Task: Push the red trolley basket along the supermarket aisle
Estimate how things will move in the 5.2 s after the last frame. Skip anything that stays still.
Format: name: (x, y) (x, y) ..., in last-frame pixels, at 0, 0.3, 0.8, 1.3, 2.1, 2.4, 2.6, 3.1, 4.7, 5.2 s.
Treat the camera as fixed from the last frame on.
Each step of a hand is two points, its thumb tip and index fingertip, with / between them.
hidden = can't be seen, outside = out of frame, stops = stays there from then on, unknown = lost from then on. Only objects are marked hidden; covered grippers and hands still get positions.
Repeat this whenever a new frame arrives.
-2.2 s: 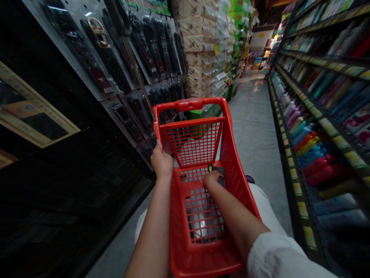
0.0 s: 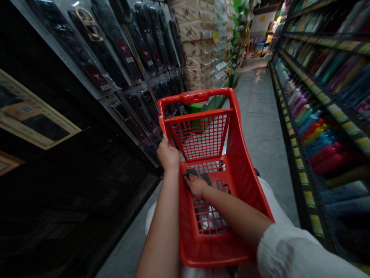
red plastic shopping trolley: (210, 178) (208, 180) (205, 177) (205, 176) (203, 172) (201, 176) (201, 177) (198, 177) hidden hidden
dark grey cleaning cloth: (195, 177) (204, 169) (193, 180) (198, 171) (197, 166) (188, 190) (191, 199) (191, 199) (174, 171) (176, 179)
right hand: (192, 190)/(185, 177) (202, 178)/(199, 169) (190, 191)/(185, 179) (196, 181)/(195, 175) (198, 173)/(194, 170) (193, 199)/(188, 195) (199, 205)/(193, 202) (200, 209)/(192, 205) (173, 177)/(170, 165) (175, 179)/(171, 169)

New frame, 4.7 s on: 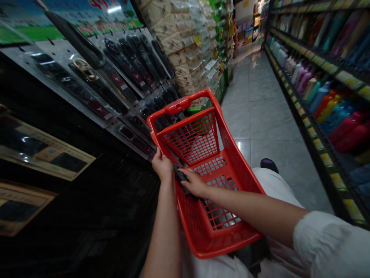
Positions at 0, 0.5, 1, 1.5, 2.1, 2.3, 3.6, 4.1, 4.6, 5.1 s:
red plastic shopping trolley: hidden hidden hidden (216, 172) (210, 178) (206, 182) (206, 182) (206, 182) (211, 177) (214, 173)
dark grey cleaning cloth: (183, 178) (187, 186) (176, 163) (177, 157) (164, 141) (166, 147) (168, 154) (180, 189) (191, 232) (198, 253)
right hand: (183, 184)/(178, 173) (184, 186)/(180, 177) (177, 168)/(173, 157) (177, 158)/(171, 148) (170, 146)/(162, 140) (174, 156)/(165, 150) (175, 161)/(166, 155) (191, 200)/(175, 195) (210, 236)/(188, 249) (213, 244)/(197, 267)

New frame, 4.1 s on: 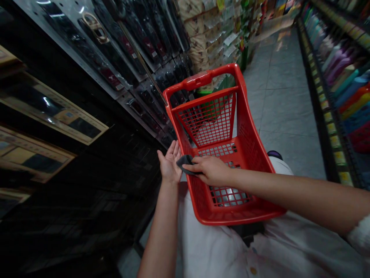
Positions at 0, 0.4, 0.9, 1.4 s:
dark grey cleaning cloth: (186, 164) (195, 200) (199, 217) (199, 216)
right hand: (196, 174)/(181, 168) (211, 206)/(191, 213) (214, 212)/(198, 227) (215, 211)/(204, 230)

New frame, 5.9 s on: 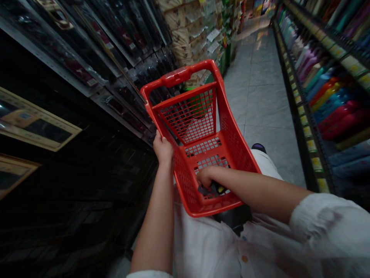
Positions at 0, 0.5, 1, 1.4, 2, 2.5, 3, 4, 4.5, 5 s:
dark grey cleaning cloth: (212, 188) (195, 176) (206, 193) (201, 187) (198, 167) (207, 162) (221, 163) (238, 174) (235, 161) (222, 143)
right hand: (209, 190)/(201, 189) (201, 184)/(196, 182) (212, 195)/(204, 197) (201, 189)/(195, 183) (206, 173)/(200, 171) (213, 170)/(206, 165) (225, 168)/(219, 166) (240, 184)/(234, 185) (229, 180)/(222, 174) (212, 155)/(210, 153)

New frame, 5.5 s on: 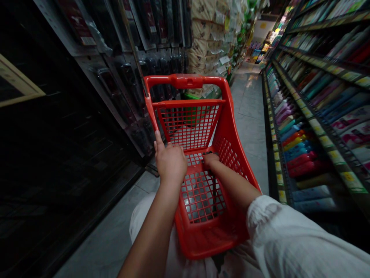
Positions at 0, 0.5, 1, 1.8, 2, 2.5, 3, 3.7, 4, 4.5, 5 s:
red plastic shopping trolley: (201, 165) (208, 168) (207, 168) (206, 166) (207, 166) (206, 166) (207, 163) (214, 168) (216, 174) (216, 178) (216, 180)
dark grey cleaning cloth: (210, 158) (217, 179) (227, 212) (189, 180) (188, 184) (187, 192) (193, 193) (208, 197) (213, 196) (237, 119) (234, 102)
left hand: (182, 149)/(180, 151) (181, 153)/(183, 153) (182, 151)/(182, 152) (184, 151)/(181, 153) (185, 151)/(181, 152) (185, 151)/(180, 151) (185, 151)/(180, 149) (197, 158)/(187, 150) (199, 162)/(189, 156) (196, 169)/(191, 159) (194, 170)/(188, 162)

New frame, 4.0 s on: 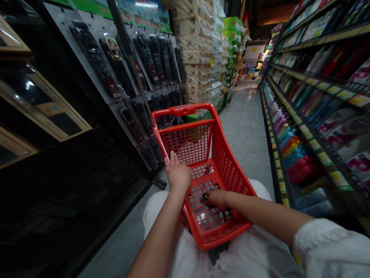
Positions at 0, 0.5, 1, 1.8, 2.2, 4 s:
dark grey cleaning cloth: (207, 199) (217, 133) (214, 121) (226, 134) (221, 157) (235, 185)
left hand: (189, 167)/(183, 164) (187, 173)/(183, 166) (184, 174)/(181, 168) (187, 174)/(183, 171) (186, 174)/(184, 172) (191, 173)/(187, 176)
right hand: (221, 209)/(207, 208) (213, 144)/(212, 146) (211, 129)/(207, 128) (211, 148)/(213, 148) (211, 173)/(209, 172) (230, 207)/(230, 207)

